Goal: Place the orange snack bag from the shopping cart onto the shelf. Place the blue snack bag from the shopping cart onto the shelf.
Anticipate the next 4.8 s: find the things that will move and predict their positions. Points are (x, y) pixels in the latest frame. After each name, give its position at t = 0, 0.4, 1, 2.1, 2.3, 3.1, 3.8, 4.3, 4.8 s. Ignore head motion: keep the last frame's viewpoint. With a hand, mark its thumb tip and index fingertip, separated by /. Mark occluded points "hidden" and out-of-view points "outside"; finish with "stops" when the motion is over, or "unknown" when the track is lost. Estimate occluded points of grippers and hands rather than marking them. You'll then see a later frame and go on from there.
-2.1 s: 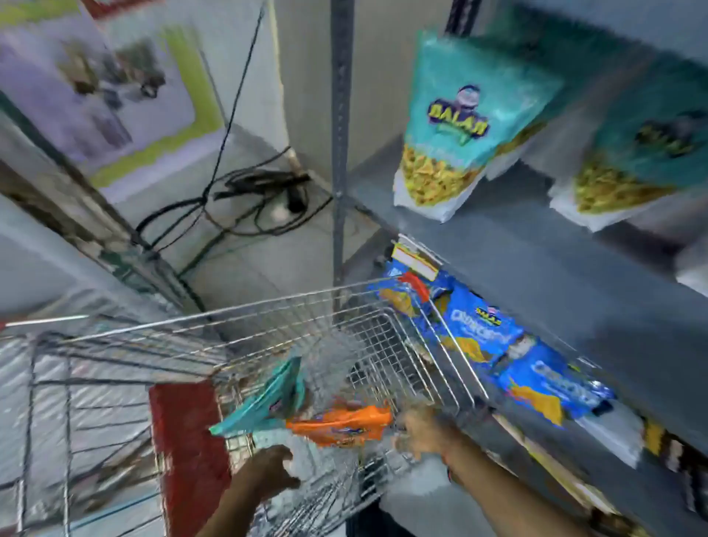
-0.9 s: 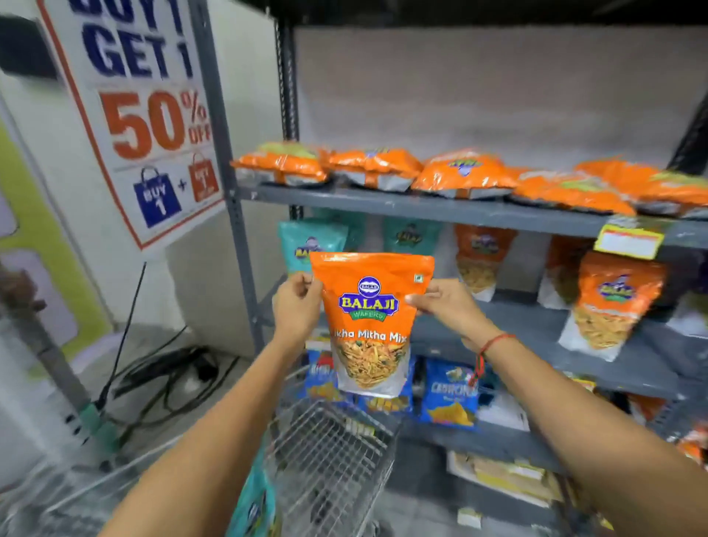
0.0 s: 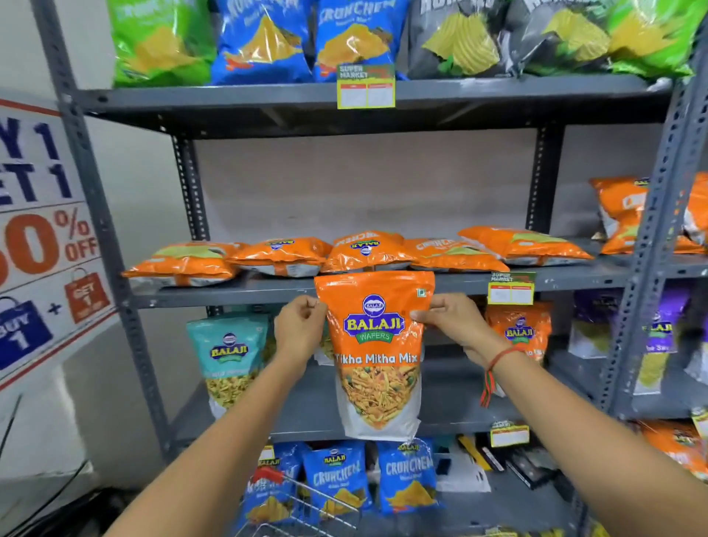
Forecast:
orange Balaji Tikha Mitha Mix bag: (376, 352) (418, 353) (430, 348) stops
teal Balaji Khatta Mitha Mix bag: outside outside outside outside outside outside (287, 354) (324, 286) (319, 361)
left hand: (322, 303)/(325, 314) (379, 331)/(382, 339) (398, 333)/(400, 336) outside outside outside (233, 324)/(240, 333) (276, 243)/(280, 251) (283, 336)/(285, 342)
right hand: (408, 312)/(407, 311) (440, 330)/(441, 332) (450, 331)/(450, 333) outside/(225, 525) outside outside (324, 317)/(335, 331) (362, 245)/(366, 263) (350, 335)/(354, 347)

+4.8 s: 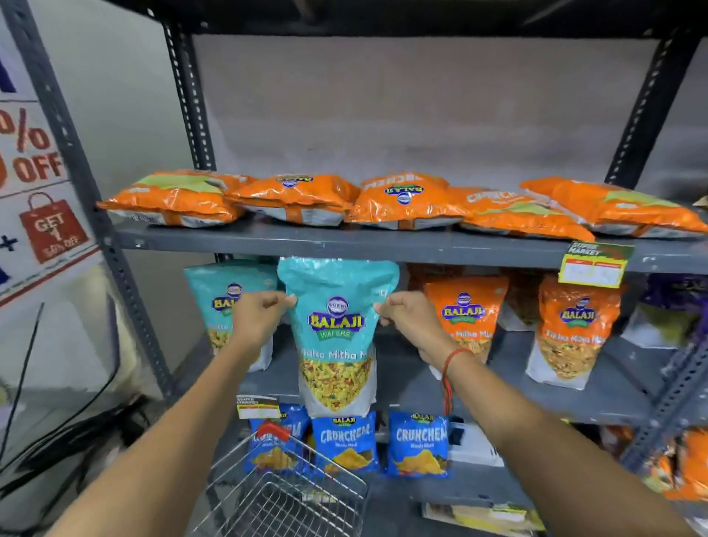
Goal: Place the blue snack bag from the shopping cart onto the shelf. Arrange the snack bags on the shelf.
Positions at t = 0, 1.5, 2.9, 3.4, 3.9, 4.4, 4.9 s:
orange Balaji Tikha Mitha Mix bag: (465, 321) (465, 321) (457, 331) (450, 328) stops
teal Balaji Khatta Mitha Mix bag: (336, 334) (356, 324) stops
left hand: (294, 298)/(296, 306) (344, 359)/(329, 347) (454, 370)/(435, 350) (462, 363)/(437, 353) (543, 380)/(527, 365) (561, 372)/(537, 357) (518, 377)/(499, 361)
right hand: (377, 305)/(381, 322) (359, 369)/(368, 352) (476, 373)/(477, 353) (487, 379)/(500, 356) (581, 389)/(594, 372) (580, 377)/(576, 359) (556, 389)/(571, 375)

